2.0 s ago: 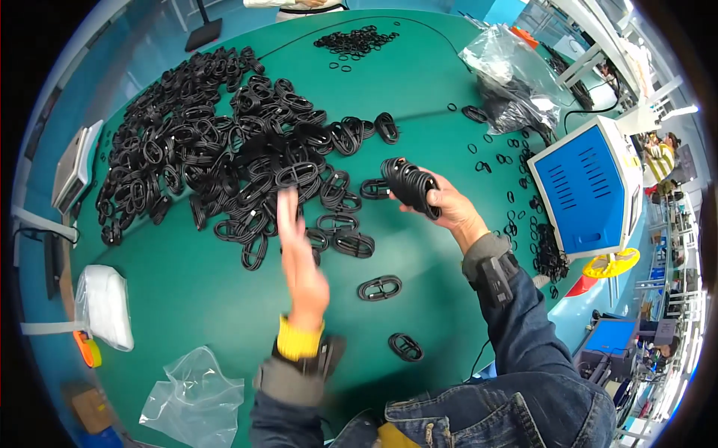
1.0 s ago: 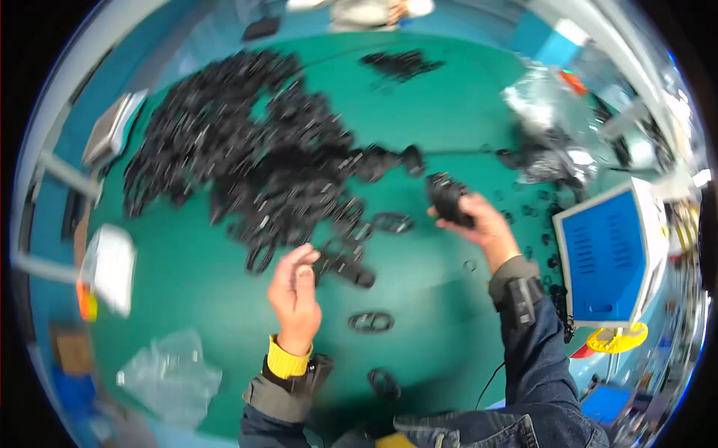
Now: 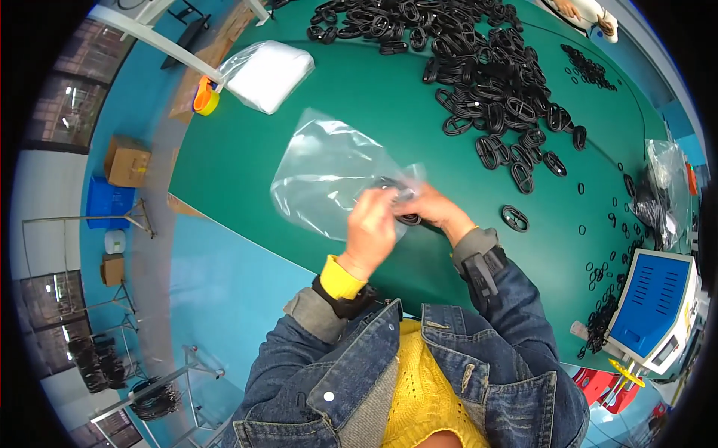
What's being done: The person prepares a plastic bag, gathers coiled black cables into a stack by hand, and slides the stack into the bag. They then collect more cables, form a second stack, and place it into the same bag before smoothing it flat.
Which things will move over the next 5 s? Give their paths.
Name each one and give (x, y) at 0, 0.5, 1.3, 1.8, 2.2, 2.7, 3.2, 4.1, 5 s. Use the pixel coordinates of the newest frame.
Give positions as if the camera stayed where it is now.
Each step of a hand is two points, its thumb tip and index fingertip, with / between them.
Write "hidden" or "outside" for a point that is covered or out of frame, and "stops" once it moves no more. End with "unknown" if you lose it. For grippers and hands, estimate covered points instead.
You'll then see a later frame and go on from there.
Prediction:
clear plastic bag: (337, 179) (338, 201) (387, 184) (390, 175) (393, 171) (392, 170) (399, 169) (393, 176) (392, 177)
stack of coiled black cables: (398, 202) (362, 218) (389, 158) (391, 156) (389, 142) (388, 140) (388, 135) (381, 131) (373, 131)
left hand: (389, 209)/(397, 192) (436, 242)/(444, 238) (407, 282)/(403, 242) (420, 275)/(423, 240) (421, 274)/(423, 241) unknown
right hand: (394, 205)/(378, 183) (367, 239)/(354, 195) (375, 178)/(407, 140) (395, 188)/(412, 136) (391, 179)/(410, 132) (390, 176)/(406, 149) (390, 169)/(405, 143) (391, 180)/(385, 162) (391, 171)/(383, 149)

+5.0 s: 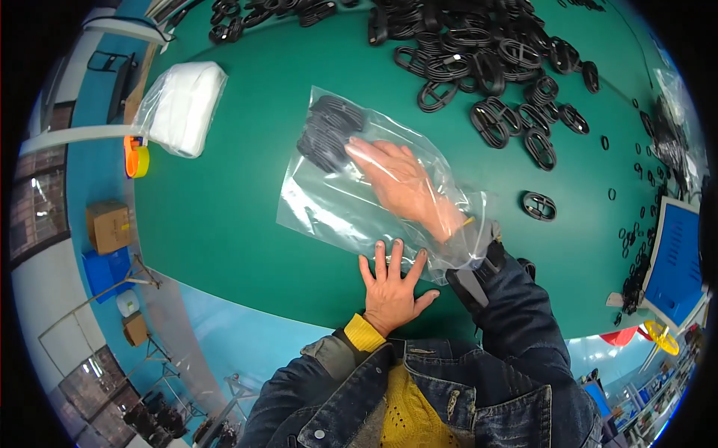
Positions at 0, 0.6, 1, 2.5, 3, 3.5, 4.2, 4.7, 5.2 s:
stack of coiled black cables: hidden hidden hidden (513, 209) (503, 216) (530, 222) (519, 213) (522, 214) (538, 214)
coiled black cable: (540, 149) (540, 149) (540, 149) (540, 149) (522, 113) (540, 207) hidden hidden hidden
coiled black cable: (573, 119) (573, 119) (573, 119) (573, 119) (573, 119) (573, 119) (555, 145) (546, 171) (551, 197)
left hand: (435, 291)/(421, 253) (433, 294)/(425, 257) (502, 237)/(492, 237) (488, 177)/(504, 175) (490, 186)/(505, 187) (505, 200)/(520, 198) (508, 211)/(520, 195) (526, 209)/(524, 191) (540, 199)/(534, 193)
right hand: (373, 177)/(353, 152) (522, 284)/(541, 269) (517, 280)/(531, 258) (527, 228)/(531, 202) (521, 119)/(519, 97) (556, 246)/(548, 241) (555, 177)/(551, 157) (545, 188)/(551, 158) (542, 224)/(554, 184)

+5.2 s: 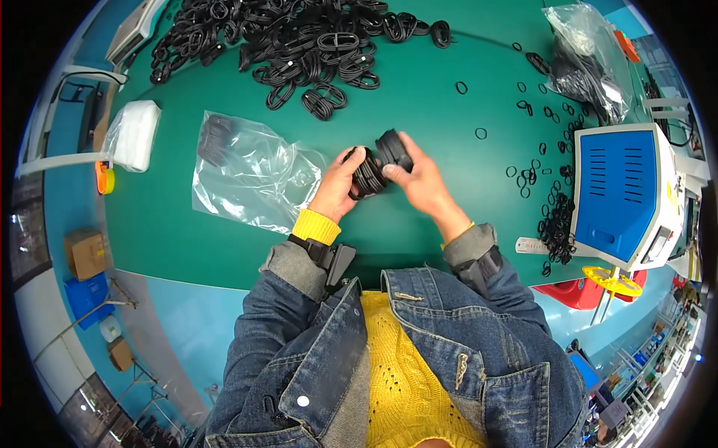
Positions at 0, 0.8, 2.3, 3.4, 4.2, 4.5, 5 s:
stack of coiled black cables: (376, 167) (384, 174) (384, 184) (365, 193) (307, 168) (296, 154) (332, 163)
left hand: (364, 152)/(372, 152) (366, 164)/(363, 150) (374, 170)/(381, 149) (309, 217)/(285, 207) (296, 191)/(266, 170) (271, 188)/(269, 179) (277, 174)/(276, 172)
right hand: (378, 174)/(395, 139) (382, 188)/(401, 145) (360, 208)/(402, 156) (363, 211)/(379, 166) (311, 174)/(302, 159) (293, 176)/(288, 160) (333, 175)/(347, 149)

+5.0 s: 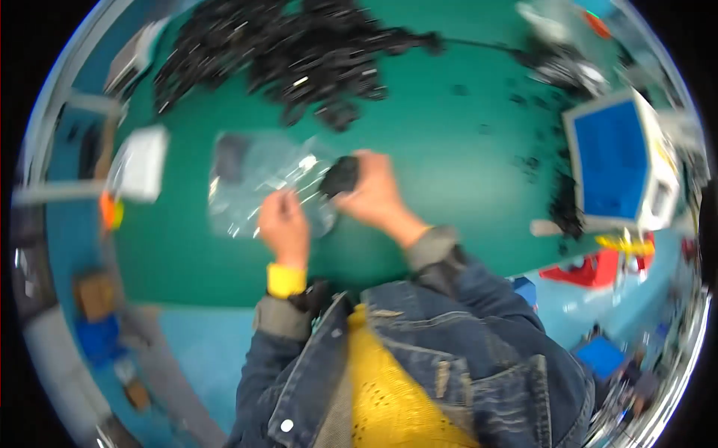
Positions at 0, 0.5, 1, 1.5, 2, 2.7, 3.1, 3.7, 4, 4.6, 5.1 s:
clear plastic bag: (269, 186) (239, 196) (236, 207) (230, 211) (231, 213) (233, 216) (232, 214) (231, 214) (230, 216) stops
stack of coiled black cables: (340, 177) (303, 197) (238, 219) (216, 228) (219, 227) (215, 231) (212, 233) (210, 237) (205, 231) stops
left hand: (290, 194)/(288, 192) (275, 210)/(274, 206) (303, 212)/(299, 207) (295, 227)/(290, 221) (297, 237)/(292, 231) (304, 241)/(299, 234) (301, 238)/(294, 231) (301, 238)/(295, 230) (303, 237)/(296, 229) (302, 237)/(295, 230) (295, 239)/(289, 234)
right hand: (343, 188)/(352, 162) (297, 209)/(297, 184) (262, 221)/(246, 206) (223, 244)/(213, 201) (244, 240)/(226, 197) (234, 240)/(225, 217) (231, 232)/(228, 221) (237, 235)/(227, 229) (241, 255)/(222, 254) (234, 247)/(215, 239) (222, 230)/(218, 207)

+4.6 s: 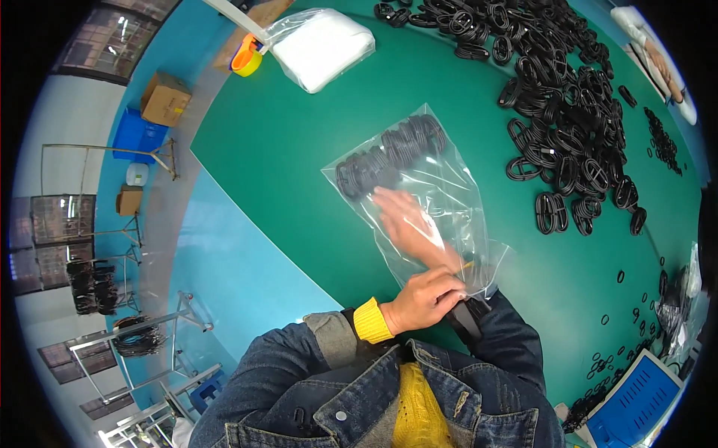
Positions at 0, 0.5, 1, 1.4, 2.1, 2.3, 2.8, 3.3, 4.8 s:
stack of coiled black cables: (365, 172) (364, 171) (362, 170) (358, 167) (360, 161) (361, 161) (364, 155) (366, 154) (375, 149)
left hand: (460, 294)/(463, 287) (457, 295)/(459, 288) (458, 294)/(460, 286) (457, 292)/(458, 284) (453, 288)/(454, 281) (452, 291)/(451, 279) (351, 172)/(352, 169) (343, 174)/(346, 173) (344, 172)/(349, 173)
right hand: (379, 220)/(370, 196) (380, 191)/(398, 168) (378, 188)/(395, 170) (375, 181)/(394, 174) (387, 184)/(382, 165) (387, 190)/(377, 170) (379, 202)/(357, 180) stops

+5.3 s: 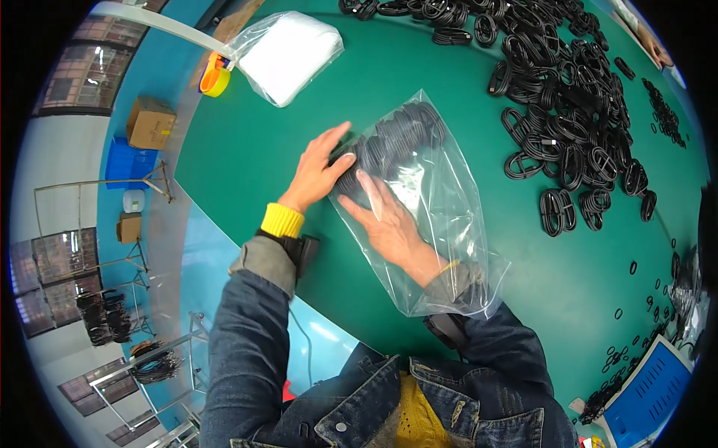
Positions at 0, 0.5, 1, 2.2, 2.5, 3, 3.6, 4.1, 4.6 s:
stack of coiled black cables: (358, 170) (358, 175) (352, 185) (351, 189) (350, 188) (352, 187) (351, 178) (354, 175) (350, 165)
left hand: (344, 152)/(337, 121) (342, 142)/(336, 155) (337, 156)/(337, 168) (349, 182)/(333, 181) (347, 182)/(335, 180) (344, 183)/(338, 163) (353, 165)/(344, 143) (366, 133)/(357, 102) (416, 146)/(419, 108)
right hand: (374, 218)/(345, 199) (365, 220)/(342, 202) (364, 214)/(371, 192) (351, 235)/(355, 224) (348, 230)/(352, 217) (368, 218)/(377, 213) (384, 205)/(376, 189) (383, 205)/(374, 186) (390, 202)/(383, 182)

